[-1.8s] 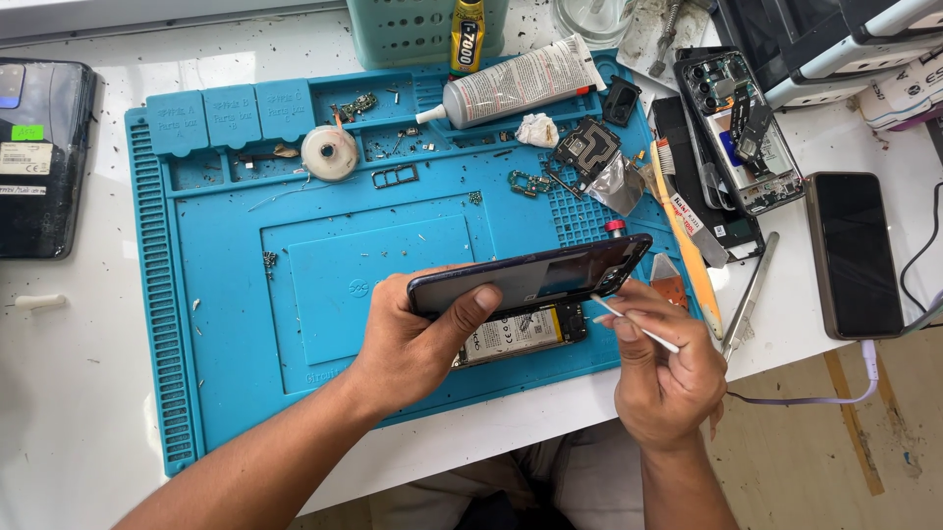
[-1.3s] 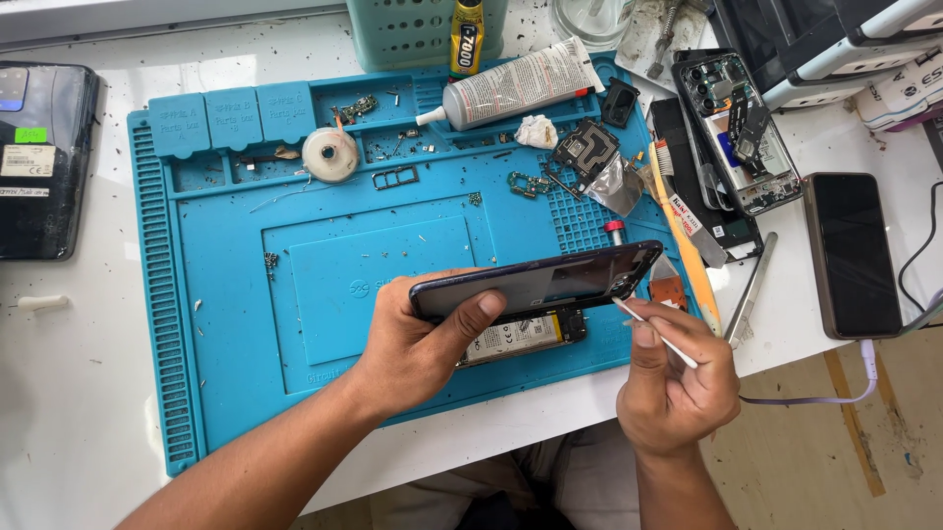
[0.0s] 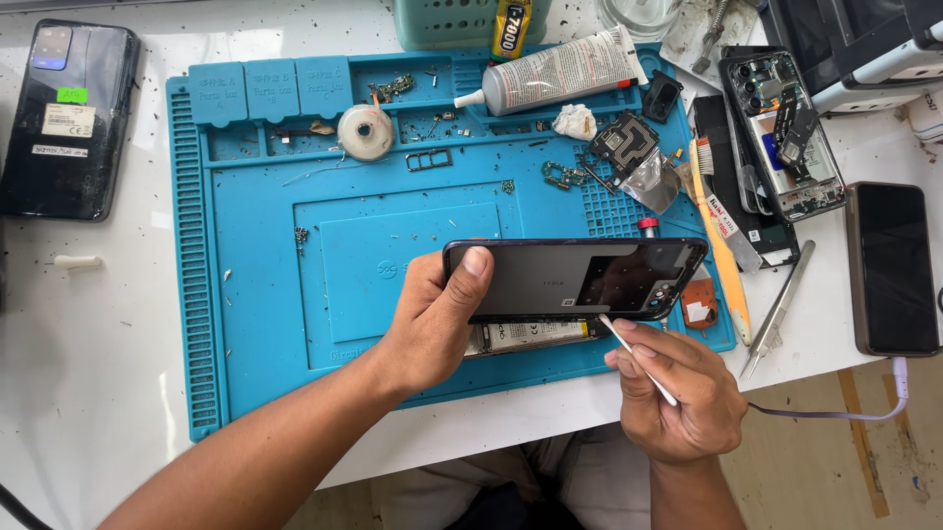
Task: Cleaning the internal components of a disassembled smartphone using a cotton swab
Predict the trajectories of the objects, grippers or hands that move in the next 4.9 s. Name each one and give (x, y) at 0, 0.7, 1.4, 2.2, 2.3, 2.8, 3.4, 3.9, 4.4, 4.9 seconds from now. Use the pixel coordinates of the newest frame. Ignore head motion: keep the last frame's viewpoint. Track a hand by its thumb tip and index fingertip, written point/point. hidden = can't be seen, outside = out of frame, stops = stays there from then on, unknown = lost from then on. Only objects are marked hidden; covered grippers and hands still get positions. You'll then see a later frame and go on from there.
dark blue phone back cover: (572, 280) (585, 277) (584, 290) (575, 275) (570, 268) (568, 266) (565, 261) (566, 264) (565, 258) (560, 256)
white cotton swab: (638, 361) (614, 359) (570, 366) (555, 358) (549, 354) (511, 373) (545, 347) (503, 359) (538, 350) (491, 353)
left hand: (480, 254)/(462, 303) (502, 293)/(552, 266) (503, 301)/(551, 278) (494, 285)/(540, 260) (485, 279)/(532, 255) (477, 271)/(527, 253) (477, 265)/(527, 245) (468, 260)/(523, 245) (450, 234)/(497, 292) (450, 231)/(471, 296)
right hand: (626, 353)/(641, 356) (602, 352)/(610, 348) (557, 365)/(564, 357) (540, 357)/(551, 353) (533, 352)/(542, 348) (493, 362)/(500, 357) (533, 341)/(543, 338) (482, 352)/(482, 349) (527, 351)/(534, 345) (479, 351)/(481, 339)

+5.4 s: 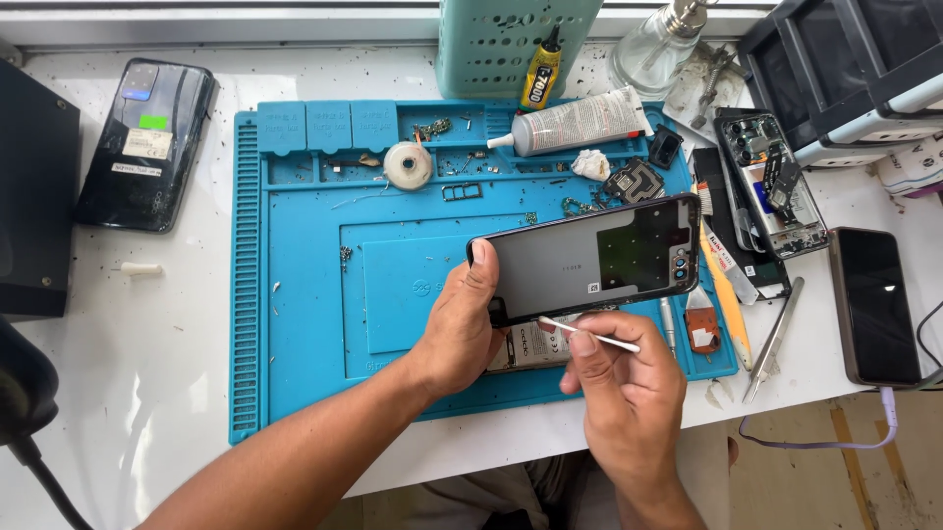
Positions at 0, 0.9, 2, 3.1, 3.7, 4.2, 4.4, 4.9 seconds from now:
dark blue phone back cover: (586, 259) (633, 296) (529, 261) (537, 262) stops
white cotton swab: (589, 334) (679, 280) (647, 353) (626, 349) (621, 350) (634, 345) (637, 345) (626, 353)
left hand: (480, 238)/(552, 268) (580, 346)/(587, 309) (539, 288)/(575, 274) (542, 293)/(583, 272) (541, 296)/(533, 328) stops
right hand: (582, 338)/(581, 331) (670, 282)/(672, 272) (642, 354)/(649, 351) (620, 349)/(626, 345) (609, 348)/(616, 348) (625, 341)/(632, 346) (631, 343)/(636, 343) (612, 349)/(619, 349)

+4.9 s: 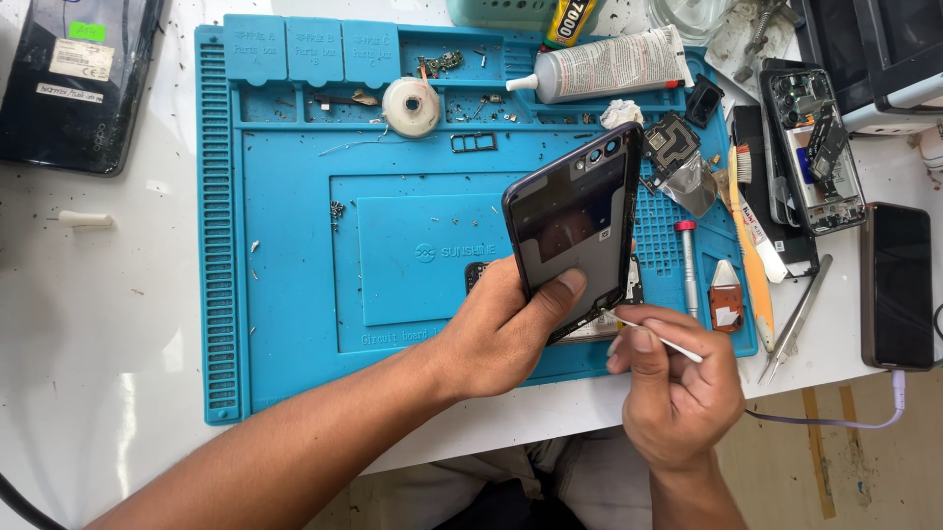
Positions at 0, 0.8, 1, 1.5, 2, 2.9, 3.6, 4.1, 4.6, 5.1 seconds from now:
dark blue phone back cover: (576, 234) (569, 230) (569, 232) (574, 236) (585, 238) (590, 241) (603, 247) (603, 248) (599, 246) (577, 231)
white cotton swab: (659, 337) (643, 360) (644, 345) (619, 362) (632, 351) (653, 342) (627, 324) (662, 322) (646, 326) (631, 333)
left hand: (576, 272)/(559, 307) (572, 267)/(558, 303) (572, 269)/(553, 306) (573, 273)/(555, 311) (580, 281)/(553, 320) (581, 284)/(550, 318) (582, 288)/(558, 316) (589, 288)/(566, 316) (587, 285)/(557, 318) (577, 272)/(553, 313)
right hand: (644, 333)/(651, 332) (626, 352)/(633, 351) (633, 341)/(639, 338) (610, 360)/(617, 360) (621, 346)/(628, 345) (640, 336)/(644, 337) (612, 319)/(623, 316) (648, 314)/(654, 321) (626, 321)/(635, 321) (613, 329)/(625, 336)

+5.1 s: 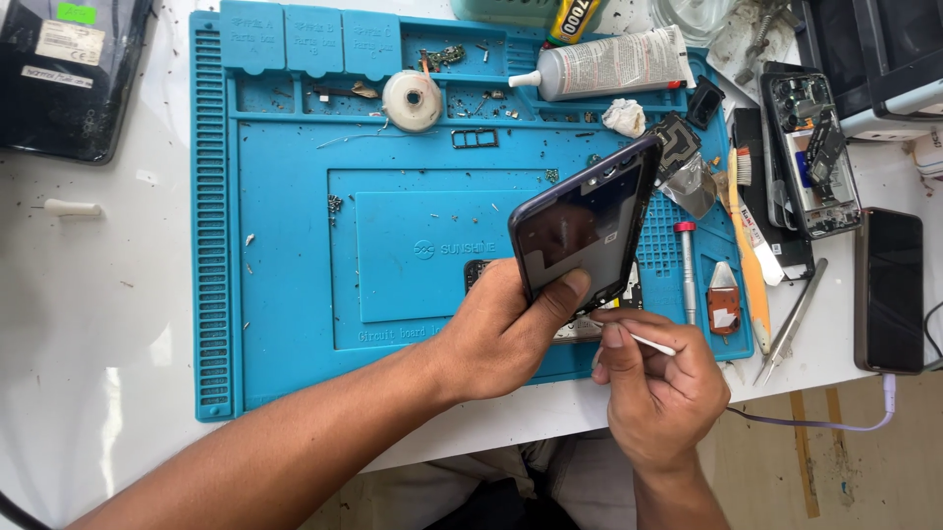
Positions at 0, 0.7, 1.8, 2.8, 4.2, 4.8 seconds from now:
dark blue phone back cover: (582, 231) (580, 230) (576, 227) (581, 232) (555, 234) (558, 242)
white cotton swab: (632, 334) (600, 347) (604, 361) (620, 361) (603, 373) (580, 374)
left hand: (581, 272)/(555, 313) (578, 272)/(549, 313) (575, 272)/(550, 309) (578, 275)/(557, 310) (579, 273)/(608, 258) (586, 278)/(620, 232)
right hand: (614, 330)/(626, 338) (583, 340)/(597, 337) (587, 351)/(598, 355) (608, 356)/(614, 361) (591, 366)/(598, 371) (563, 365)/(570, 371)

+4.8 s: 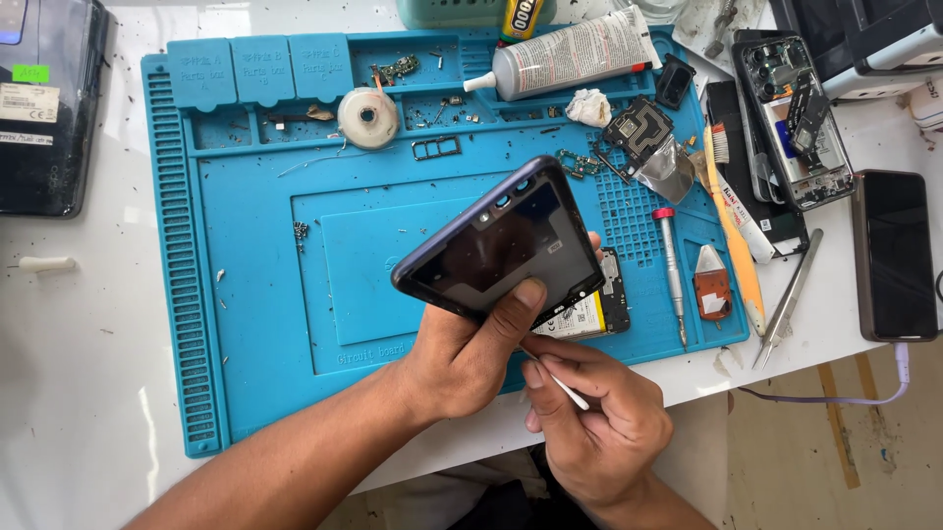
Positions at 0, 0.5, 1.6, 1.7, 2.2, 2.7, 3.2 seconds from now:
dark blue phone back cover: (508, 250) (487, 245) (628, 273) (624, 258) stops
white cotton swab: (554, 378) (607, 352) (734, 258) (752, 264) (753, 287) (725, 298) (766, 294)
left hand: (538, 285)/(573, 233) (519, 285)/(562, 235) (586, 312)/(607, 280) (584, 299)/(593, 302) (583, 309)/(615, 258) (581, 304)/(610, 255) (581, 307)/(613, 263)
right hand: (536, 370)/(544, 375) (602, 356)/(600, 356) (717, 259)/(724, 252) (741, 264)/(738, 259) (737, 280)/(751, 283) (708, 292)/(723, 299) (758, 286)/(775, 296)

